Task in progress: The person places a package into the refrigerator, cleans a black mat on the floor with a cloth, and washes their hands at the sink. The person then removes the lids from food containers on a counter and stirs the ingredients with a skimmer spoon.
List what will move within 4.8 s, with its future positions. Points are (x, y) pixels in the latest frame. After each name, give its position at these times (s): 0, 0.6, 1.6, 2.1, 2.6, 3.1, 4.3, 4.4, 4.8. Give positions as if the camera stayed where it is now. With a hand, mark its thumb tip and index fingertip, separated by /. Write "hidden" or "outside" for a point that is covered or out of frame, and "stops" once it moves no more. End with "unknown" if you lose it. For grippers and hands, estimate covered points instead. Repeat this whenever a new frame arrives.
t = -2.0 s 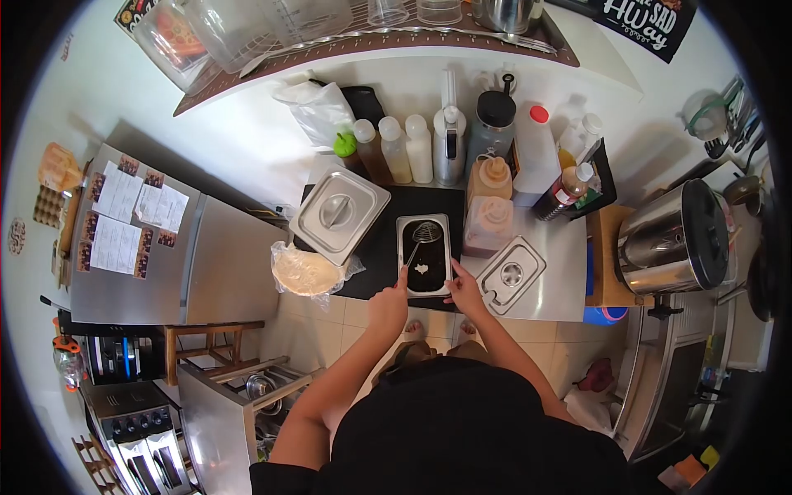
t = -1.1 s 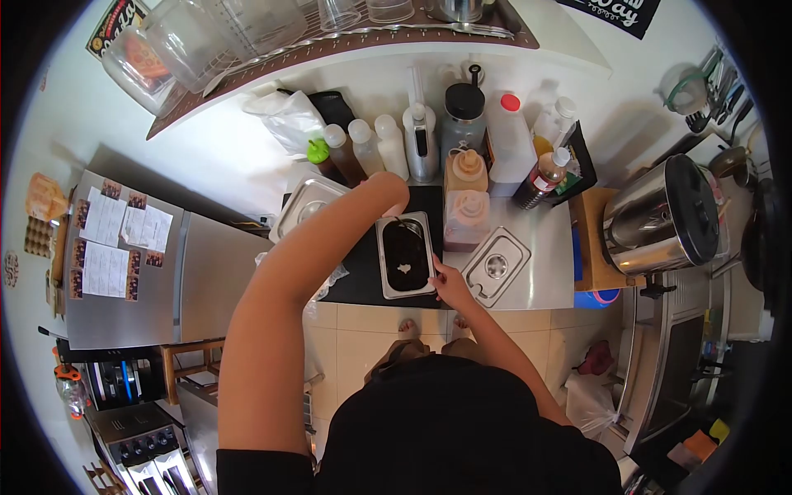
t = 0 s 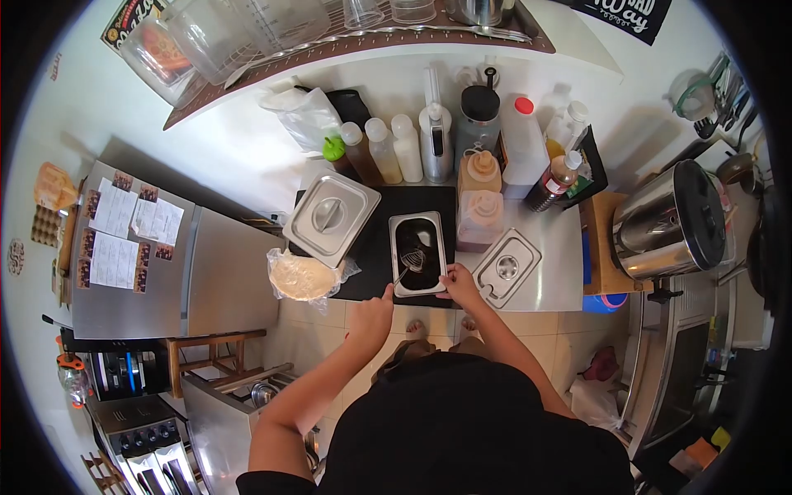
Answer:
skimmer spoon with red handle: (400, 277) (396, 260) (415, 241) (409, 247) (411, 266) (397, 270) (407, 274) (408, 273) (412, 285)
left hand: (381, 307)/(392, 285) (372, 298)/(385, 271) (397, 245)/(393, 250) (394, 259)/(390, 262) (388, 280)/(390, 281) (376, 283)/(374, 279) (393, 289)/(388, 284) (392, 282)/(390, 280) (391, 295)/(404, 287)

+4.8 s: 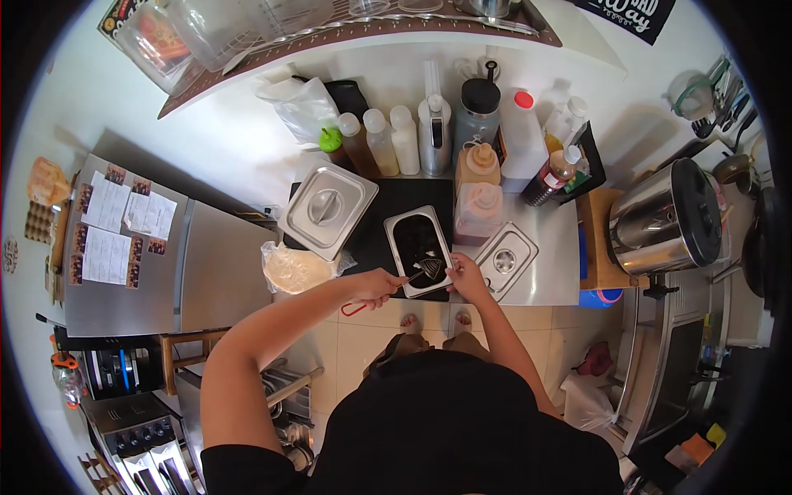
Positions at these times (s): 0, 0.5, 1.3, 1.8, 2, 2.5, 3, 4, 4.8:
skimmer spoon with red handle: (410, 277) (407, 264) (391, 254) (411, 261) (409, 263) (408, 261) (410, 251) (373, 269) (374, 285)
left hand: (388, 288)/(401, 280) (381, 278)/(406, 264) (358, 263)/(382, 252) (383, 290)/(398, 266) (386, 298)/(400, 270) (385, 275)/(403, 261) (384, 254)/(406, 247) (334, 284)/(363, 267) (371, 293)/(363, 295)
right hand: (445, 271)/(448, 258) (446, 274)/(448, 263) (432, 288)/(434, 288) (454, 277)/(458, 267) (450, 274)/(457, 263) (449, 268)/(454, 255) (448, 266)/(449, 253) (459, 251)/(462, 251) (460, 261)/(462, 260)

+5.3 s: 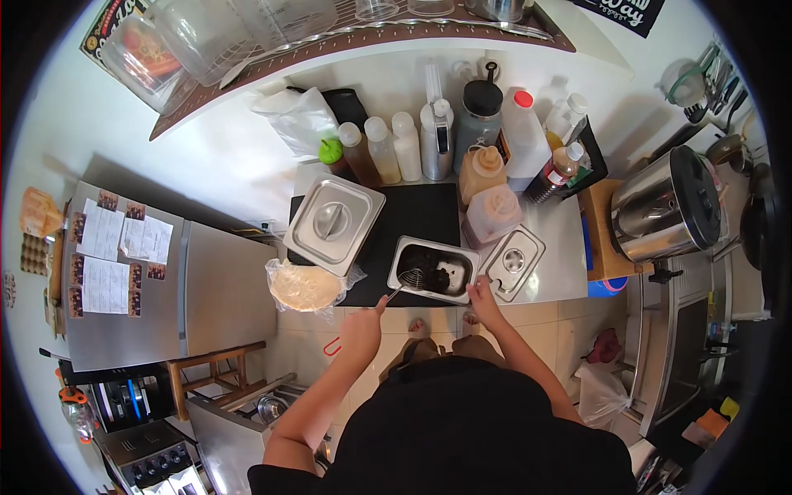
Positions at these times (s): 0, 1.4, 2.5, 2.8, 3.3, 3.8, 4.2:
steel food pan with dark contents: (433, 270) (423, 278) stops
skimmer spoon with red handle: (392, 293) (423, 297) (396, 282) (401, 297) (411, 309) (420, 306) (407, 298)
left hand: (376, 314)/(381, 302) (413, 323)/(418, 304) (382, 304)/(389, 285) (381, 332)/(388, 305) (392, 349)/(400, 317) (403, 337)/(409, 310) (385, 317)/(394, 303)
right hand: (465, 287)/(470, 282) (449, 304)/(456, 296) (446, 300)/(452, 292) (445, 301)/(451, 293) (446, 301)/(452, 293) (446, 301)/(453, 292) (449, 294)/(456, 281)

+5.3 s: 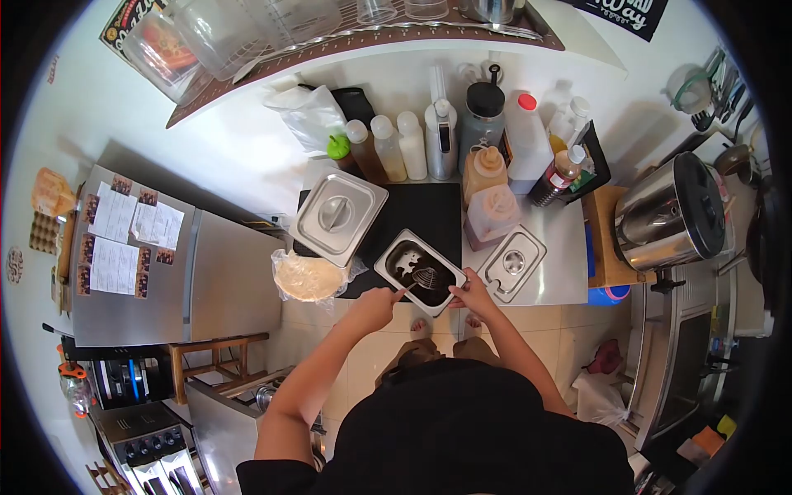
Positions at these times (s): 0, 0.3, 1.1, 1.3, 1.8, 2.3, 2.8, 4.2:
skimmer spoon with red handle: (410, 287) (386, 275) (404, 275) (417, 286) (408, 285) (380, 273) (403, 289) (396, 284)
left hand: (392, 300)/(404, 290) (368, 288)/(385, 281) (380, 288)/(389, 281) (398, 301)/(411, 291) (385, 299)/(398, 287) (361, 286)/(369, 280) (386, 305)/(398, 295) (372, 298)/(390, 287)
right hand: (450, 287)/(457, 273) (451, 286)/(457, 273) (454, 281)/(460, 265) (455, 278)/(457, 260) stops

